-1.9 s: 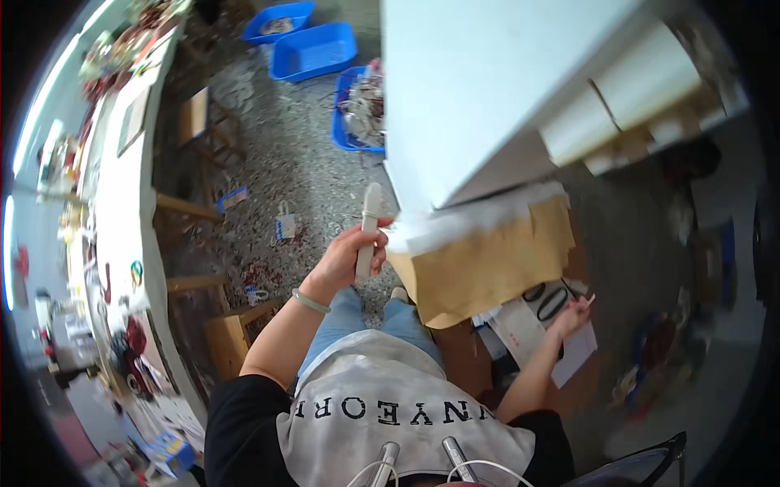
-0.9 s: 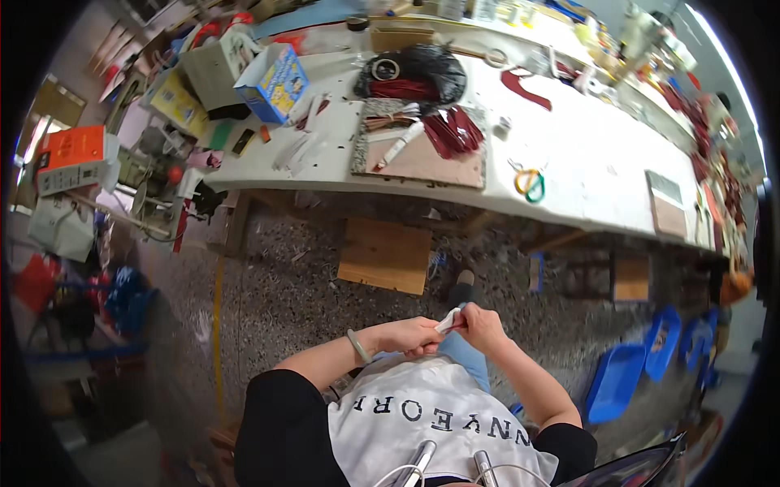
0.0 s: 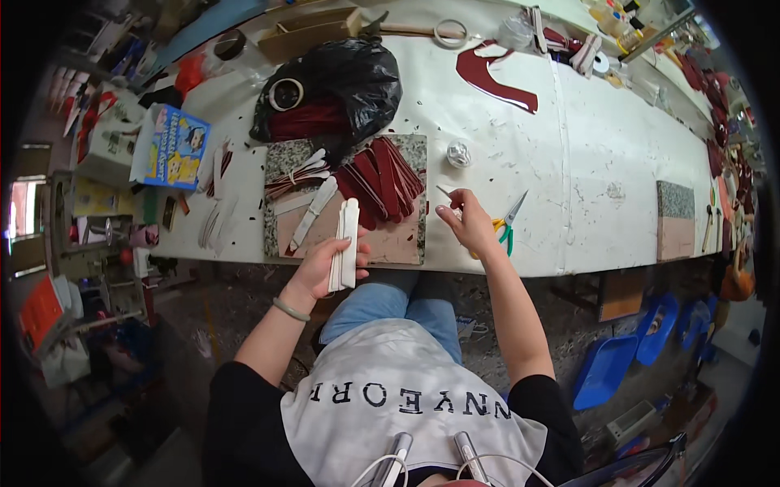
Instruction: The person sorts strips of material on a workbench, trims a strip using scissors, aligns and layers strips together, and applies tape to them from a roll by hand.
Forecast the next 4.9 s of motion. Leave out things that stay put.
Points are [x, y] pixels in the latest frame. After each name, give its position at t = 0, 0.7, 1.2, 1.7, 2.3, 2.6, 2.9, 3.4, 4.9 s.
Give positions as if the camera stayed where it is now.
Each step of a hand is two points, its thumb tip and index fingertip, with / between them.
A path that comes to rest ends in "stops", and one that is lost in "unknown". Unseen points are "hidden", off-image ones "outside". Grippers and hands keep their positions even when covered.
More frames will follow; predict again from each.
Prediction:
stack of white strips: [345, 246] [290, 198] [237, 210] [255, 227] [240, 226] [253, 212] [261, 208] [258, 215] [277, 219]
red strip with white backing: hidden hidden hidden hidden hidden [296, 233] [300, 220] [307, 198] [307, 198]
left hand: [345, 241]/[364, 233] [295, 196]/[317, 192] [265, 199]/[281, 204] [284, 218]/[297, 226] [268, 208]/[289, 208] [276, 197]/[295, 197] [284, 204]/[301, 200] [271, 206]/[289, 204] [301, 223]/[301, 203]
right hand: [445, 210]/[456, 200] [405, 183]/[409, 165] [282, 189]/[279, 168] [302, 210]/[305, 195] [297, 197]/[282, 183] [302, 217]/[300, 208] [309, 190]/[309, 170] [311, 190]/[313, 186] [334, 214]/[330, 202]

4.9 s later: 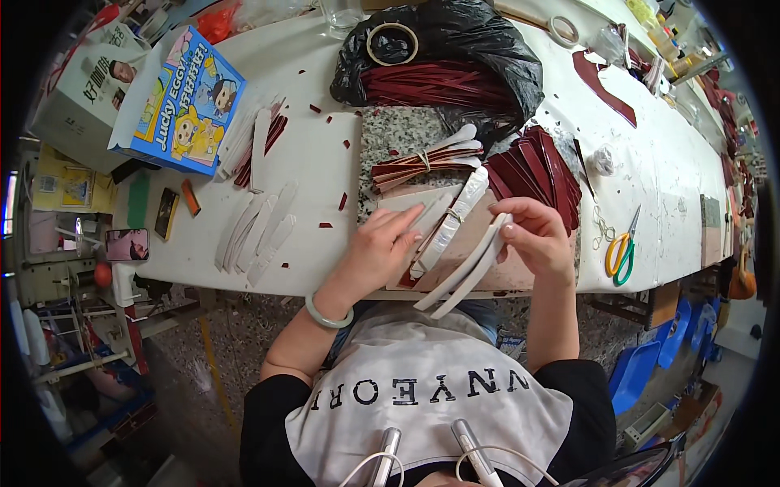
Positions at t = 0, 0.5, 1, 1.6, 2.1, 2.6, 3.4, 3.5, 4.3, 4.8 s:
stack of white strips: [414, 231] [394, 247] stops
red strip with white backing: [417, 200] [419, 201] [381, 194] [393, 223] [395, 233] [353, 242] [424, 235] [425, 232] [444, 225] [504, 241]
white strip with rounded tip: [469, 270] [459, 236] [466, 264] [403, 232] [391, 235] [349, 244] hidden hidden hidden hidden
single white strip: [458, 265] [447, 223] [449, 214] stops
left hand: [419, 237]/[421, 207] [390, 215]/[386, 198] [349, 232]/[351, 221] [368, 257]/[375, 235] [355, 267]/[363, 249] [323, 277]/[334, 265] [388, 274]/[395, 254] [392, 274]/[396, 250] [420, 185]/[423, 169] [506, 184]/[521, 189]
right hand: [509, 226]/[493, 207] [490, 202]/[491, 179] [508, 204]/[501, 202] [436, 182]/[430, 163] [430, 202]/[424, 177] [387, 207]/[378, 178] [456, 194]/[441, 174] [462, 193]/[445, 173] [488, 288]/[491, 275] [520, 305]/[532, 287]

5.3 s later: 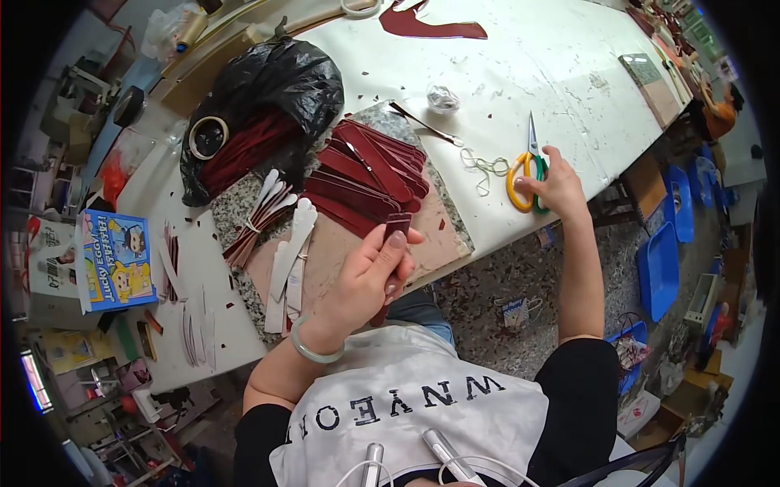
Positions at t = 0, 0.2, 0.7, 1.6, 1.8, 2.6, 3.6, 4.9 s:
green and yellow scissors: [531, 164] [541, 164] [441, 294] [277, 359] [262, 376] [210, 350] [214, 380] [167, 338]
red strip with white backing: [390, 262] [385, 271] [358, 300] [261, 364] [257, 381] [254, 396] [234, 391] [240, 385]
left hand: [392, 232]/[415, 238] [395, 246]/[418, 253] [356, 291]/[380, 289] [243, 377]/[255, 364] [240, 393]/[249, 380] [226, 395]/[230, 382] [219, 405]/[220, 390] [210, 399]/[209, 378]
right hand: [523, 178]/[545, 146] [540, 182]/[559, 146] [449, 320]/[430, 279] [276, 382]/[292, 337] [262, 398]/[278, 356] [223, 340]/[197, 344] [238, 398]/[209, 363] [178, 326]/[158, 325]

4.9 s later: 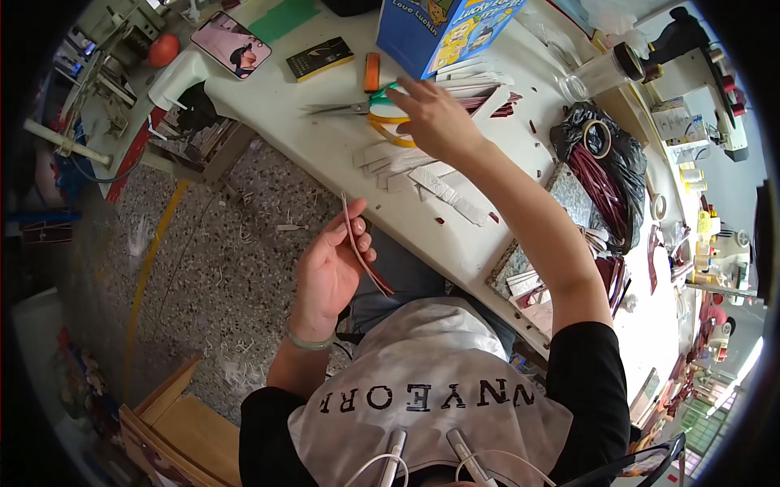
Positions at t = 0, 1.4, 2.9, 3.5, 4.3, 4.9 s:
stack of white strips: [529, 281] [529, 281] [529, 281] [529, 281] [563, 274] [601, 282]
red strip with white backing: [361, 250] [398, 219] [424, 208] [441, 184] stops
white strip with rounded tip: [358, 250] [396, 219] [421, 208] [428, 177] hidden hidden
single white strip: [568, 275] [568, 275] [568, 275] [568, 275] [552, 292] [571, 305]
bundle of white and red strips: [551, 289] [551, 289] [551, 289] [551, 289] [551, 289] [560, 276]
left hand: [333, 225]/[362, 207] [365, 194]/[396, 182] [392, 207]/[387, 178] [390, 193]/[378, 161] [508, 280]/[520, 261] [536, 296]/[551, 275]
right hand: [400, 128]/[391, 95] [404, 230]/[413, 217] [472, 220]/[466, 209] [577, 230]/[575, 217] [546, 298]/[548, 285] [553, 325]/[562, 314]

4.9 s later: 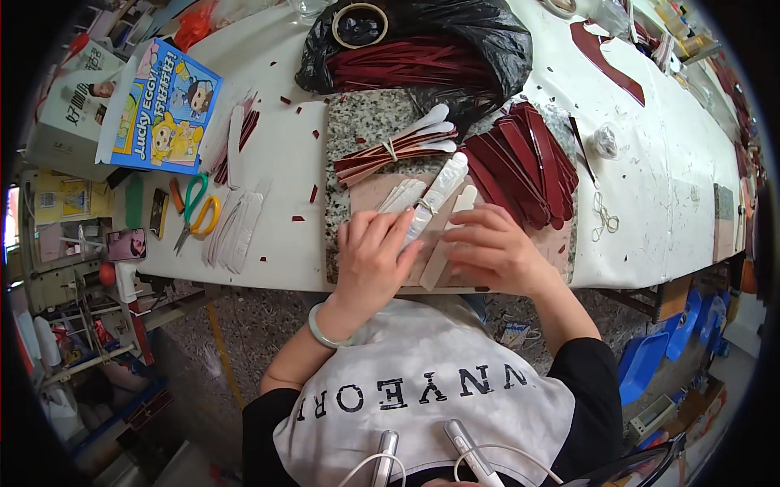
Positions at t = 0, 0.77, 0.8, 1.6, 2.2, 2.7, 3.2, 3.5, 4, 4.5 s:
stack of white strips: [397, 203] [397, 203] [397, 203] [397, 203] [397, 203] [397, 203] [397, 203] [397, 203] [347, 225] [352, 237]
single white strip: [447, 239] [453, 258] [453, 258] [453, 258] [453, 258] [453, 258] [453, 258] [450, 240] [405, 245] [405, 245]
bundle of white and red strips: [429, 205] [414, 247] [415, 246] [409, 223] [442, 214] [501, 236] [328, 186] [325, 225] [297, 219] [301, 242]
rubber band: [427, 207] [419, 256] [419, 255] [411, 222] [436, 227] [540, 226] [615, 226] [646, 227] hidden hidden
left hand: [413, 248]/[409, 216] [406, 226]/[433, 245] [405, 222]/[433, 242] [404, 197]/[432, 209] [445, 232]/[450, 204] [504, 253]/[516, 243] [342, 198]/[344, 184] [350, 252]/[333, 233] [325, 242]/[318, 221] [297, 230]/[324, 211]
right hand: [460, 267]/[455, 251] [450, 224]/[466, 190] [455, 221]/[473, 195] [451, 228]/[463, 187] [446, 247]/[447, 226] [545, 215]/[555, 218] [569, 220]/[566, 207] [463, 266]/[436, 249] [406, 223]/[385, 209] [413, 223]/[394, 212]

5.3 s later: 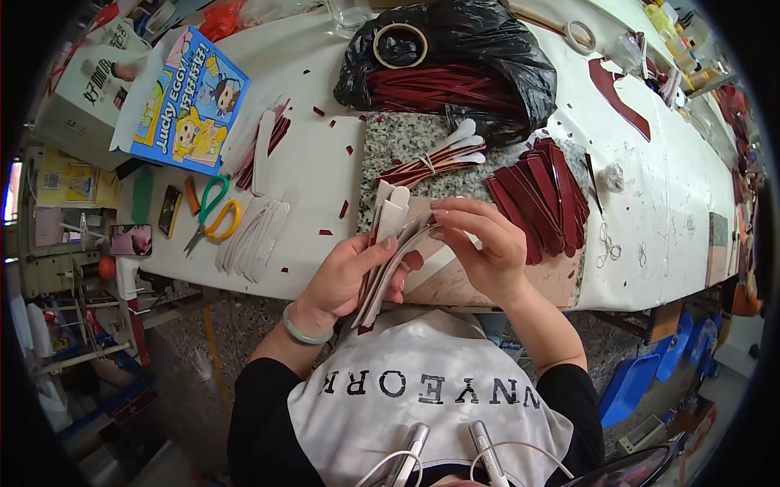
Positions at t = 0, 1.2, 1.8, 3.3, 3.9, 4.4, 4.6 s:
bundle of white and red strips: [383, 256] [335, 243] [394, 279] [364, 211] [385, 210] [439, 163] [458, 140]
left hand: [392, 243]/[411, 240] [323, 219]/[359, 214] [394, 242]/[424, 255] [351, 203]/[366, 177] [387, 216]/[396, 186] [390, 199]/[385, 163] [396, 187]/[395, 152]
right hand: [443, 230]/[439, 212] [485, 217]/[484, 200] [435, 247]/[441, 208] [483, 219]/[487, 193] [447, 240]/[442, 234] [474, 194]/[481, 185] [494, 191]/[502, 180]

